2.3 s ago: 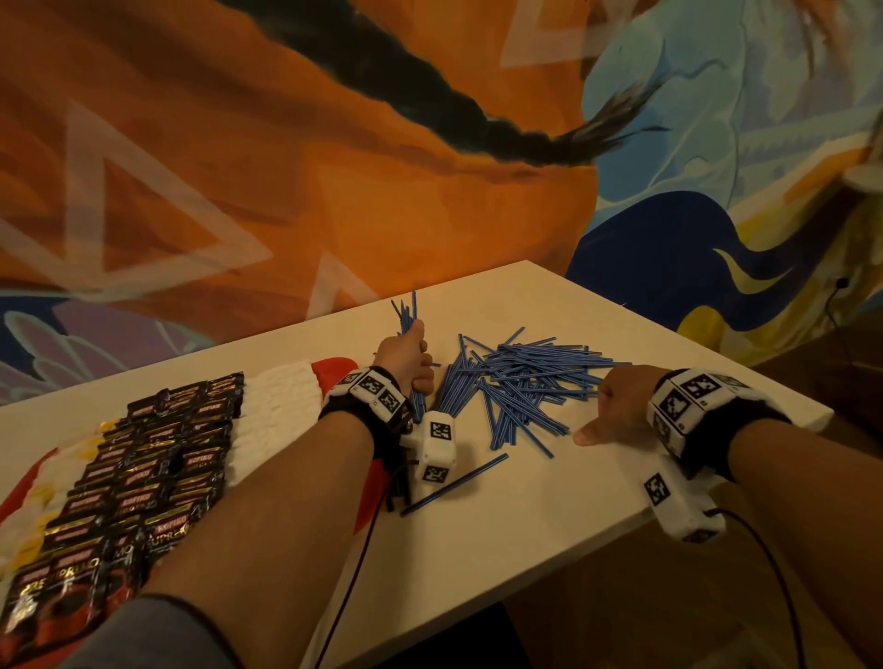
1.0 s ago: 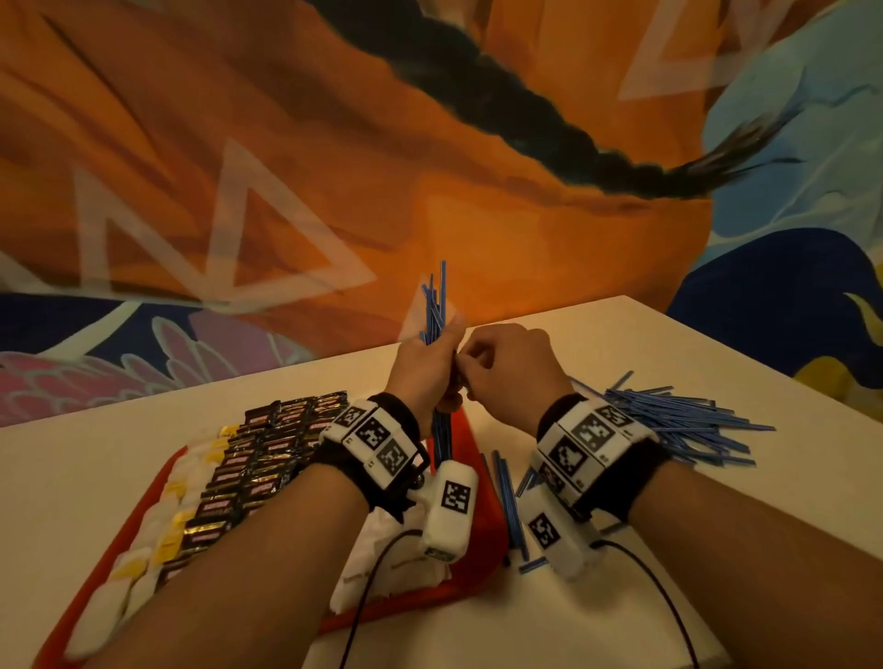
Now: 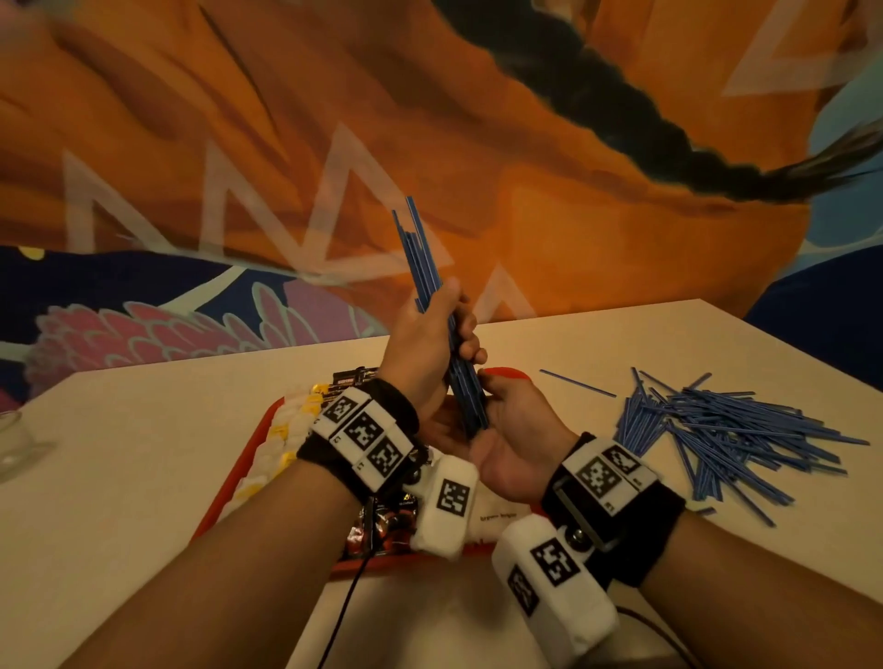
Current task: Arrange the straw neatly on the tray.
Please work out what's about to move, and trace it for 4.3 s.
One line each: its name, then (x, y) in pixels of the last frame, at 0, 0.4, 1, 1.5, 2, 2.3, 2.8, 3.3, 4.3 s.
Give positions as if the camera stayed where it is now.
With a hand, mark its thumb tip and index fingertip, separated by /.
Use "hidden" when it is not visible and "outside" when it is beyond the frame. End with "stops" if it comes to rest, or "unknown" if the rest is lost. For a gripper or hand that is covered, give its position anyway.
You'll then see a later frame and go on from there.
bundle of blue straws: (443, 320) (445, 327) (452, 340) (446, 332) (454, 362) (438, 353) (447, 363) (451, 356) (451, 381)
left hand: (458, 278)/(463, 304) (462, 299)/(473, 289) (487, 346)/(466, 367) (458, 356)/(447, 298) (466, 384)/(461, 326) (431, 355)/(432, 332) (438, 359)/(440, 350) (445, 344)/(447, 342) (420, 321)/(422, 366)
right hand: (474, 375)/(423, 388) (464, 395)/(428, 379) (422, 254)/(434, 293) (463, 358)/(438, 297) (469, 349)/(482, 355) (471, 350)/(487, 346) (447, 372)/(480, 369) (486, 276)/(461, 309) (463, 389)/(468, 386)

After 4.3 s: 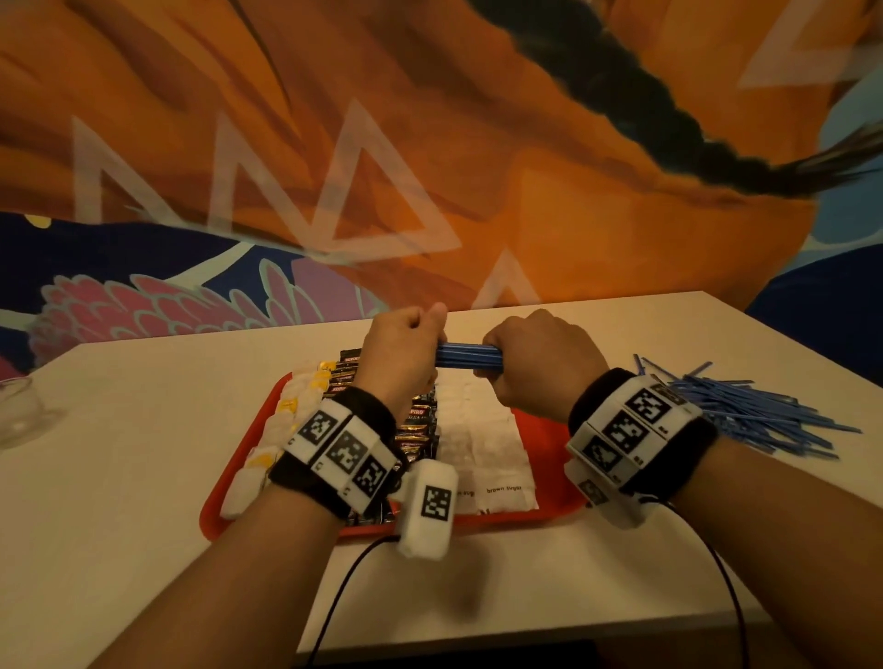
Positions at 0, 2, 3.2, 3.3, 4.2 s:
bundle of blue straws: (466, 356) (526, 395) (533, 369) stops
left hand: (437, 298)/(438, 341) (529, 375)/(520, 373) (567, 384)/(564, 385) (582, 399)/(575, 399) (635, 410)/(610, 410)
right hand: (477, 365)/(481, 363) (604, 425)/(615, 424) (655, 413)/(648, 419) (674, 407)/(664, 408) (725, 433)/(739, 439)

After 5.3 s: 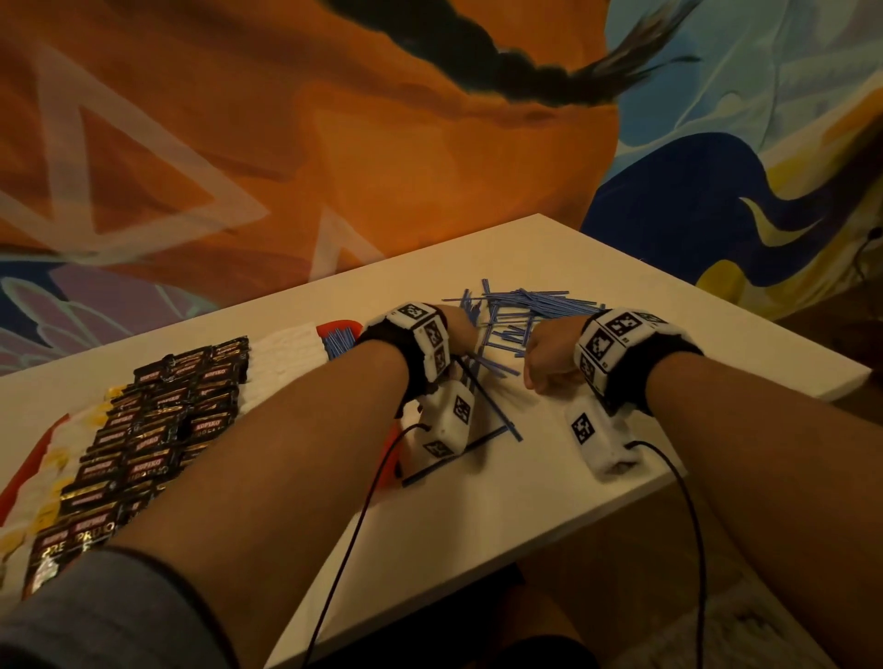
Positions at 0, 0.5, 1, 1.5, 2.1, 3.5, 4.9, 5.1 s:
bundle of blue straws: (469, 331) (413, 332) (417, 339) (424, 334) (433, 320) (465, 257) (454, 258) (420, 262)
left hand: (456, 340)/(448, 350) (437, 330)/(415, 339) (435, 327)/(438, 342) (436, 318)/(441, 321) (449, 294)/(449, 313) (478, 272)/(462, 295) (474, 230)/(475, 268) (430, 217)/(435, 259)
right hand: (534, 383)/(535, 388) (535, 382)/(536, 386) (532, 385)/(533, 380) (532, 385)/(536, 384) (456, 221)/(466, 262) (493, 152)/(470, 179) (472, 158)/(463, 168) (434, 259)/(445, 258)

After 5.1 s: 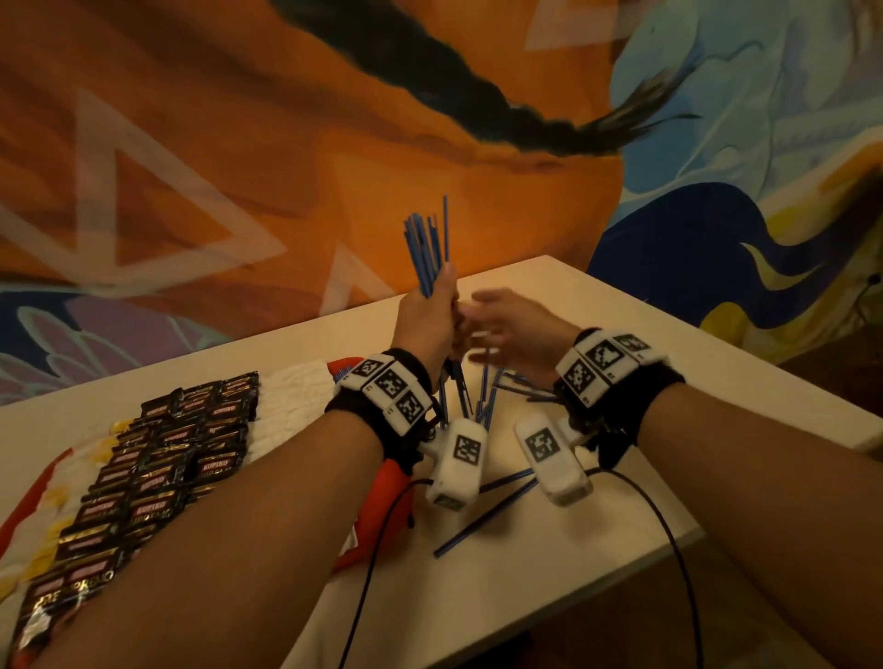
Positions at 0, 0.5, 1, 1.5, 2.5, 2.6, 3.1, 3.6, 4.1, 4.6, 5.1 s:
bundle of blue straws: (439, 306) (421, 303) (406, 295) (391, 291) (422, 325) (419, 325) (398, 326) (421, 335) (354, 308) (334, 317) (292, 340)
left hand: (450, 263)/(453, 304) (426, 262)/(434, 298) (412, 264)/(421, 292) (388, 255)/(401, 283) (449, 281)/(437, 330) (448, 288)/(438, 326) (407, 300)/(413, 328) (456, 314)/(431, 343) (394, 274)/(370, 315) (379, 300)/(357, 353) (326, 350)/(302, 375)
right hand: (453, 304)/(461, 302) (426, 398)/(407, 388) (440, 379)/(447, 377) (435, 359)/(452, 386) (449, 323)/(457, 346) (446, 325)/(451, 343) (446, 337)/(437, 344) (382, 221)/(374, 245) (436, 249)/(428, 257) (360, 307)/(336, 347) (243, 251)/(286, 299)

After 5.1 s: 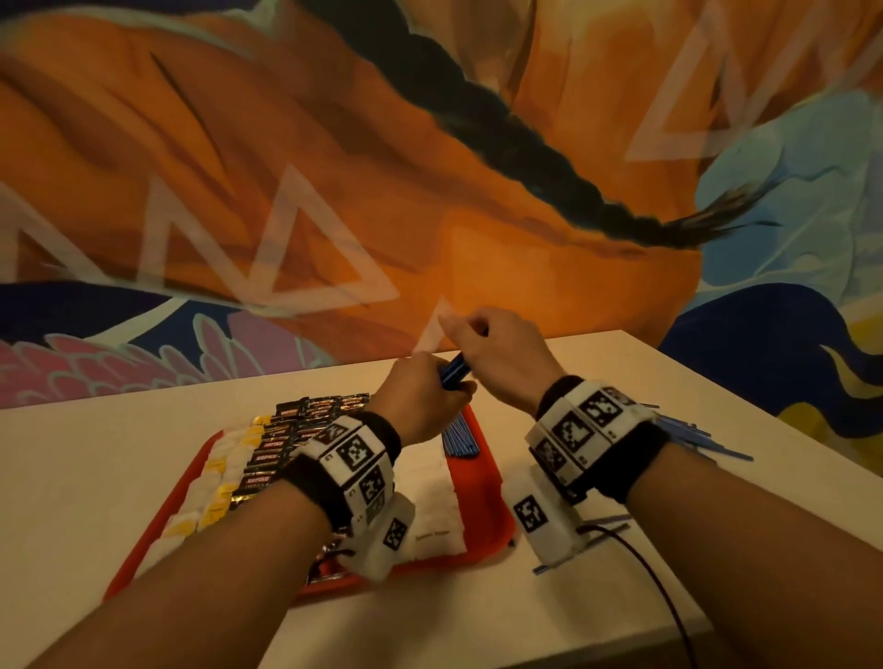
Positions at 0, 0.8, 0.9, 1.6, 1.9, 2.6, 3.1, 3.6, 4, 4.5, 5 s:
bundle of blue straws: (454, 370) (397, 387) (380, 403) (369, 436) (376, 439) (464, 386) (468, 438) (477, 494) (478, 498) (480, 509) hidden
left hand: (469, 382)/(453, 398) (370, 383)/(347, 340) (366, 386)/(369, 373) (347, 366)/(370, 410) (347, 370)/(347, 417) (405, 371)/(417, 389) (474, 416)/(469, 433) (483, 471)/(472, 470) (486, 469)/(463, 464) (474, 479)/(487, 480) (590, 563)/(577, 510)
right hand: (445, 302)/(458, 339) (407, 391)/(422, 386) (393, 397)/(411, 394) (392, 325)/(365, 345) (390, 477)/(394, 456) (485, 415)/(486, 416) (473, 493)/(483, 462) (556, 536)/(569, 539) (560, 539)/(571, 541) (561, 542)/(571, 540) (637, 509)/(638, 497)

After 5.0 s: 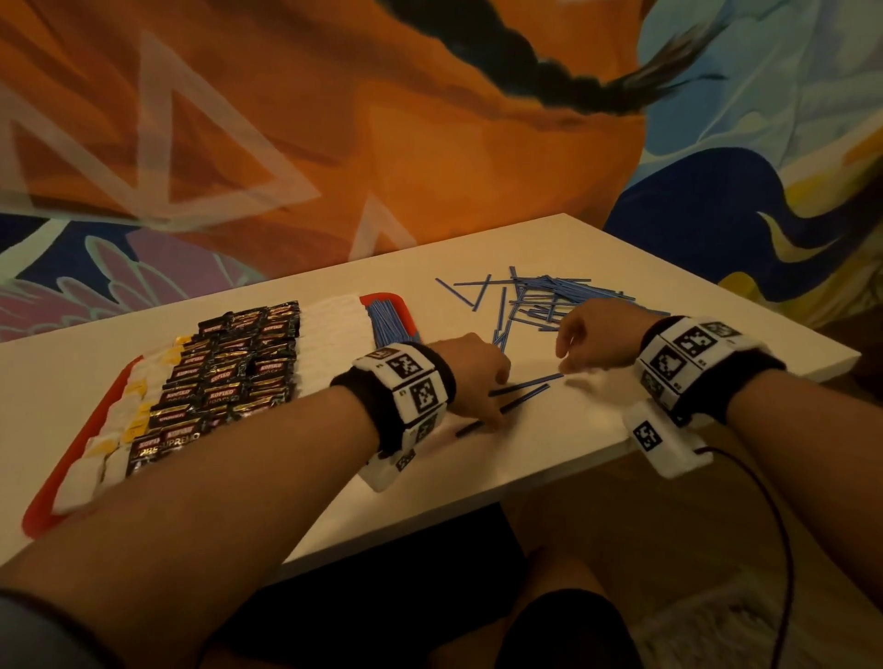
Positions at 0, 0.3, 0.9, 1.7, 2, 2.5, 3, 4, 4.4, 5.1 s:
bundle of blue straws: (559, 301) (559, 301) (558, 296) (537, 327) (519, 322) (489, 314) (485, 310) (468, 267) (455, 267) (486, 279)
left hand: (510, 420)/(502, 379) (514, 375)/(513, 363) (525, 339)/(512, 329) (537, 328)/(529, 326) unknown
right hand: (556, 368)/(558, 359) (596, 325)/(608, 308) (566, 321)/(587, 313) (596, 341)/(593, 345) (599, 342)/(597, 346) (596, 343)/(596, 347) (594, 342)/(594, 344) (490, 311)/(496, 332) (506, 300)/(514, 328) (490, 234)/(499, 249)

